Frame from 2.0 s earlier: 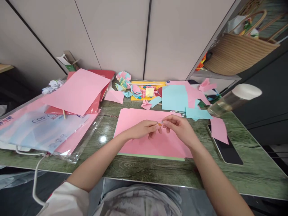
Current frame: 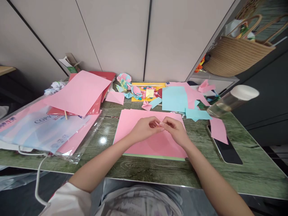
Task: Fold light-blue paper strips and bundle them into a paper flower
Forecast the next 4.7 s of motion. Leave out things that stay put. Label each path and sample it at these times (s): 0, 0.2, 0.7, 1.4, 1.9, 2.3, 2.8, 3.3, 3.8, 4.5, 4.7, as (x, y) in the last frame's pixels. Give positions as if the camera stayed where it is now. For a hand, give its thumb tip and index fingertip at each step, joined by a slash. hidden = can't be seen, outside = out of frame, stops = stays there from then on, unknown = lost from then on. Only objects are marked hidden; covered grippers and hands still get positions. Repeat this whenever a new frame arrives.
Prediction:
left hand: (163, 128)/(161, 129) (163, 127)/(161, 132) (163, 129)/(157, 132) (163, 130)/(159, 120) (161, 127)/(158, 124) (161, 126)/(159, 125) (163, 127)/(161, 126) (164, 128)/(164, 124) (162, 126)/(161, 126) (160, 126)/(158, 125) (159, 126)/(158, 124)
right hand: (162, 123)/(166, 128) (162, 123)/(165, 129) (161, 123)/(165, 129) (166, 120)/(171, 127) (166, 120)/(170, 127) (167, 121)/(167, 124) (169, 125)/(169, 126) (169, 125)/(169, 126) (171, 122)/(170, 125) (168, 120)/(168, 126) (169, 119)/(169, 125)

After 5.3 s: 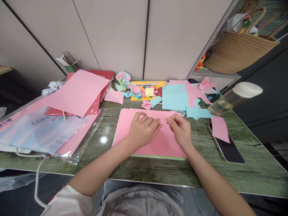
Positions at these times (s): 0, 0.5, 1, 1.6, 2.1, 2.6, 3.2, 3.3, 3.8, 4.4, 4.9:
bundle of pink and light-blue folded paper strips: (163, 121) (165, 121) (163, 122) (164, 122) (169, 117) (163, 122) (162, 122) (162, 121) (161, 122) (160, 123) (163, 122)
right hand: (168, 119)/(169, 126) (176, 116)/(178, 124) (170, 118)/(172, 126) (168, 119)/(170, 127) (180, 113)/(181, 123) (169, 119)/(169, 126) (172, 118)/(171, 124) (172, 118)/(172, 125) (171, 118)/(172, 125) (165, 119)/(167, 127) (169, 117)/(170, 124)

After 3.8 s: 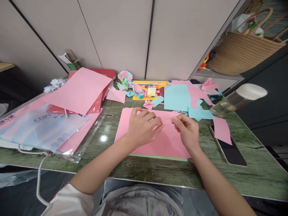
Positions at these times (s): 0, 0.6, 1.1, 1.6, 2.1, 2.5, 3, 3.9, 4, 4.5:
bundle of pink and light-blue folded paper strips: (164, 122) (162, 123) (165, 122) (172, 117) (165, 123) (168, 122) (165, 122) (163, 127) stops
left hand: (161, 124)/(159, 123) (163, 126)/(158, 123) (163, 124)/(157, 123) (158, 123)/(154, 121) (165, 126)/(162, 135) (162, 131)/(160, 138) (165, 127)/(163, 137) (165, 127)/(167, 132) (165, 127)/(168, 131) (166, 128)/(165, 130)
right hand: (174, 118)/(174, 125) (168, 120)/(170, 127) (172, 117)/(173, 124) (185, 112)/(186, 121) (170, 118)/(173, 125) (180, 114)/(183, 122) (172, 118)/(175, 124) (174, 116)/(172, 117) (171, 118)/(170, 119) (170, 118)/(170, 120)

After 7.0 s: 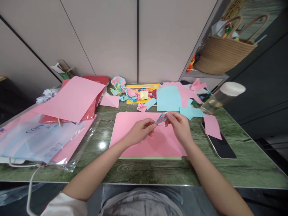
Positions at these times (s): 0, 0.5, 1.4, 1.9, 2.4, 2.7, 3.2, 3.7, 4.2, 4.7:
left hand: (156, 125)/(156, 129) (155, 125)/(155, 127) (151, 125)/(152, 118) (149, 125)/(152, 121) (150, 126)/(152, 122) (149, 127)/(153, 123) (150, 127)/(153, 123) (148, 126)/(153, 120) (150, 126)/(153, 121) (151, 128)/(154, 122)
right hand: (168, 114)/(165, 119) (167, 117)/(165, 118) (167, 120)/(164, 118) (168, 121)/(163, 121) (170, 122)/(163, 121) (168, 124)/(161, 125) (169, 120)/(162, 122) (169, 121)/(165, 121) (167, 119)/(163, 121) (169, 118)/(165, 121)

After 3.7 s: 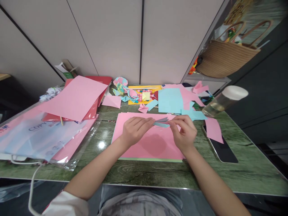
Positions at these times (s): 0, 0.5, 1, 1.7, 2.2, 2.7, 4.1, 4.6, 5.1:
left hand: (150, 127)/(155, 122) (152, 128)/(155, 122) (153, 130)/(156, 124) (154, 131)/(157, 126) (155, 132)/(158, 126) (153, 130)/(157, 125) stops
right hand: (171, 123)/(167, 123) (169, 121)/(165, 123) (171, 120)/(167, 123) (175, 126)/(165, 126) (166, 127)/(165, 126) (162, 126)/(164, 126) (164, 125)/(164, 126) (165, 125)/(165, 126) (168, 123)/(165, 125)

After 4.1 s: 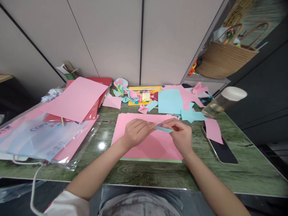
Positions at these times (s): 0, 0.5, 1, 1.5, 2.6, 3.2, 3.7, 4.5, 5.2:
bundle of pink and light-blue folded paper strips: (159, 125) (159, 126) (158, 125) (157, 123) (151, 128) (150, 127) (150, 127) (150, 127) (155, 129)
left hand: (153, 130)/(156, 126) (153, 131)/(156, 126) (153, 129)/(155, 125) (151, 127)/(153, 123) (149, 127)/(153, 133) (149, 124)/(150, 131) (150, 124)/(151, 131) (151, 130)/(151, 123) (147, 131)/(148, 131)
right hand: (164, 126)/(163, 127) (165, 125)/(164, 127) (167, 123)/(165, 125) (163, 124)/(163, 122) (161, 124)/(162, 124) (156, 128)/(155, 127) (155, 127)/(154, 127) (158, 129)/(155, 129) (158, 130)/(157, 130)

